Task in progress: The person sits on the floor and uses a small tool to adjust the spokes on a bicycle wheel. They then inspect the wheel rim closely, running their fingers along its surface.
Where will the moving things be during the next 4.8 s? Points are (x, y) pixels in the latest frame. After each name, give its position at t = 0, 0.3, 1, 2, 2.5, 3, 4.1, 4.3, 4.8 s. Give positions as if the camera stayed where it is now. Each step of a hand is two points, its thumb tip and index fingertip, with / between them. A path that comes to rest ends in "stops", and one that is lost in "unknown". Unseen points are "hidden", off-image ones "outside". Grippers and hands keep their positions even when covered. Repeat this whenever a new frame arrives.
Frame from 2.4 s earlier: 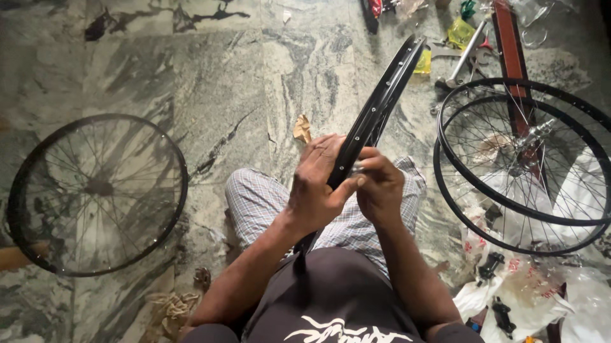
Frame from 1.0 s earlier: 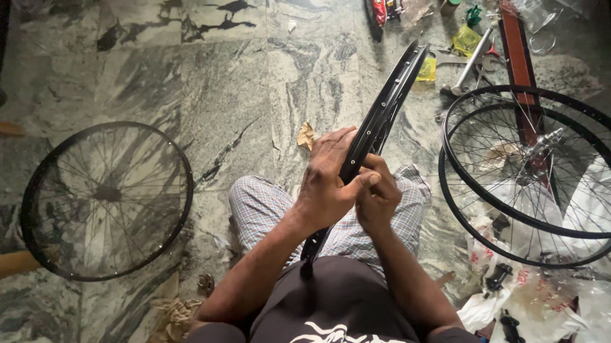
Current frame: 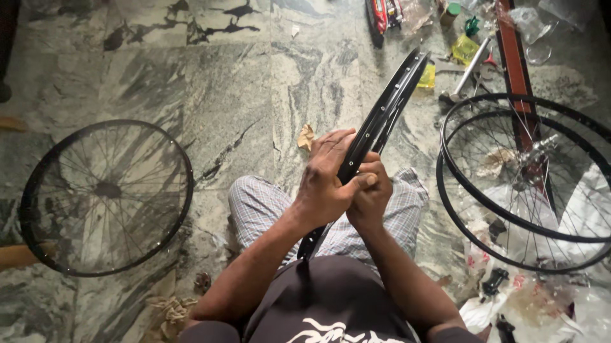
left hand: (368, 180)/(354, 139) (361, 190)/(348, 156) (368, 169)/(355, 139) (371, 173)/(350, 132) (366, 175)/(353, 143) (367, 151)/(344, 110) (367, 158)/(348, 120) (369, 160)/(350, 122) (363, 176)/(348, 146)
right hand: (354, 165)/(357, 167) (361, 166)/(367, 162) (362, 159)/(356, 150) (341, 163)/(341, 150) (359, 163)/(364, 159) (358, 152)/(350, 143) (356, 156)/(351, 153) (347, 150)/(352, 144) (358, 172)/(361, 168)

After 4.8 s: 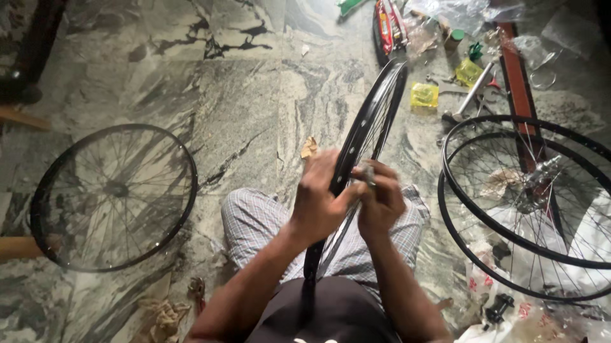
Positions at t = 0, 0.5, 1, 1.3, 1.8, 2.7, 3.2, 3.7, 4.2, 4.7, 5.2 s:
left hand: (364, 186)/(351, 156) (374, 182)/(357, 151) (373, 188)/(357, 155) (374, 186)/(354, 152) (374, 189)/(351, 149) (363, 191)/(346, 159) (361, 182)/(336, 139) (368, 186)/(347, 146) (361, 185)/(343, 146) (361, 187)/(338, 146) (357, 175)/(340, 145)
right hand: (360, 183)/(364, 179) (359, 179)/(356, 168) (356, 183)/(358, 173) (338, 180)/(341, 173) (351, 170)/(357, 171) (345, 188)/(339, 179) (355, 168)/(349, 159) (344, 164)/(352, 160) (342, 180)/(343, 164) (350, 178)/(338, 166) (358, 178)/(361, 174)

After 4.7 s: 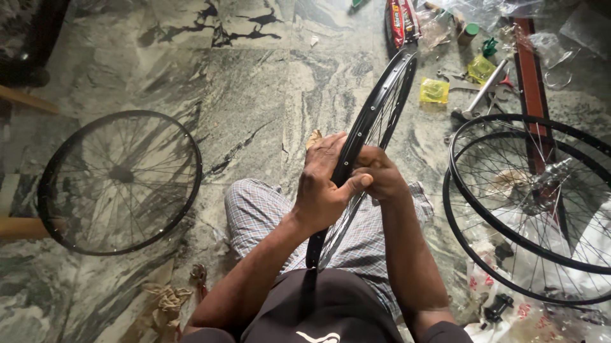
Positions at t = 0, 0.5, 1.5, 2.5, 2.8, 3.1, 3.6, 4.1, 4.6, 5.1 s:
small metal spoke wrench: hidden (372, 163) hidden hidden hidden (364, 178) hidden hidden hidden hidden
left hand: (369, 179)/(348, 138) (365, 168)/(349, 137) (377, 175)/(363, 139) (375, 179)/(359, 141) (376, 181)/(359, 142) (371, 183)/(359, 152) (371, 177)/(343, 133) (380, 177)/(355, 132) stops
right hand: (357, 171)/(346, 159) (366, 171)/(369, 168) (358, 175)/(359, 164) (363, 168)/(368, 166) (352, 164)/(360, 157) (352, 182)/(353, 164) (364, 159)/(356, 149) (343, 164)/(350, 164) (346, 159)/(349, 153) (356, 162)/(362, 154)

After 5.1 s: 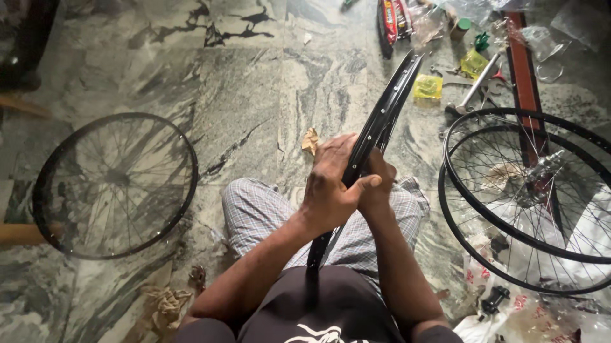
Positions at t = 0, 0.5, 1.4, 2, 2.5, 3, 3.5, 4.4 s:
left hand: (377, 177)/(355, 134) (377, 175)/(356, 134) (385, 175)/(367, 141) (385, 181)/(371, 140) (388, 185)/(369, 142) (387, 184)/(372, 143) (376, 185)/(360, 150) (381, 176)/(369, 139)
right hand: (357, 161)/(362, 152) (373, 163)/(369, 146) (372, 174)/(368, 162) (369, 172)/(375, 166) (357, 177)/(361, 169) (369, 174)/(378, 160) (340, 186)/(342, 178) (369, 166)/(364, 154)

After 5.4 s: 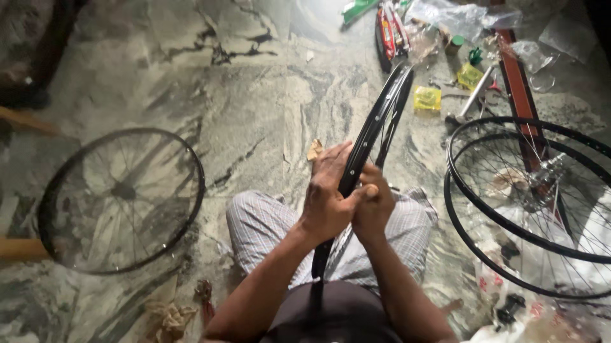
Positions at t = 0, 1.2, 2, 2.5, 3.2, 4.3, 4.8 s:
small metal spoke wrench: hidden (362, 172) hidden hidden (357, 185) hidden hidden
left hand: (374, 187)/(352, 143) (370, 193)/(349, 150) (373, 190)/(356, 149) (373, 193)/(349, 145) (363, 197)/(347, 160) (371, 184)/(349, 144) (371, 188)/(352, 149)
right hand: (367, 174)/(367, 168) (366, 174)/(363, 165) (340, 186)/(335, 177) (349, 168)/(358, 166) (341, 185)/(352, 184) (338, 183)/(337, 174) (345, 184)/(344, 183)

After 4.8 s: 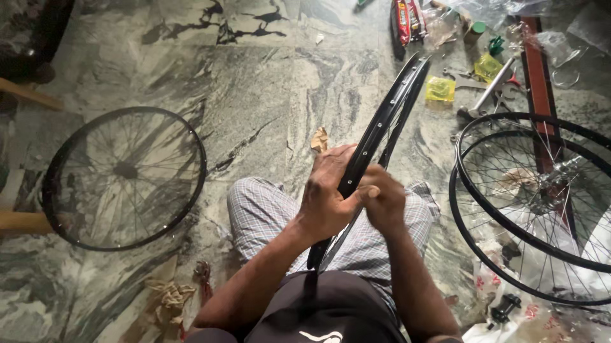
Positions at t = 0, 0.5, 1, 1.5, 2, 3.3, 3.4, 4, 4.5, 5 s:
black spoked bicycle wheel: (368, 162) (368, 164) (365, 169) (365, 168) (365, 165) (377, 163) (377, 162) (384, 156) stops
left hand: (379, 191)/(361, 149) (378, 190)/(360, 148) (374, 188)/(362, 155) (367, 182)/(357, 150) (367, 187)/(359, 155) (384, 191)/(368, 149) (388, 186)/(372, 144) (393, 190)/(377, 145) (385, 187)/(373, 148) (385, 188)/(370, 152)
right hand: (352, 184)/(351, 183) (366, 186)/(353, 173) (361, 184)/(363, 182) (357, 179)/(359, 175) (361, 180)/(361, 172) (380, 177)/(378, 166) (379, 179)/(372, 167) (360, 172)/(365, 173) (369, 178)/(372, 173) (352, 174)/(357, 165)

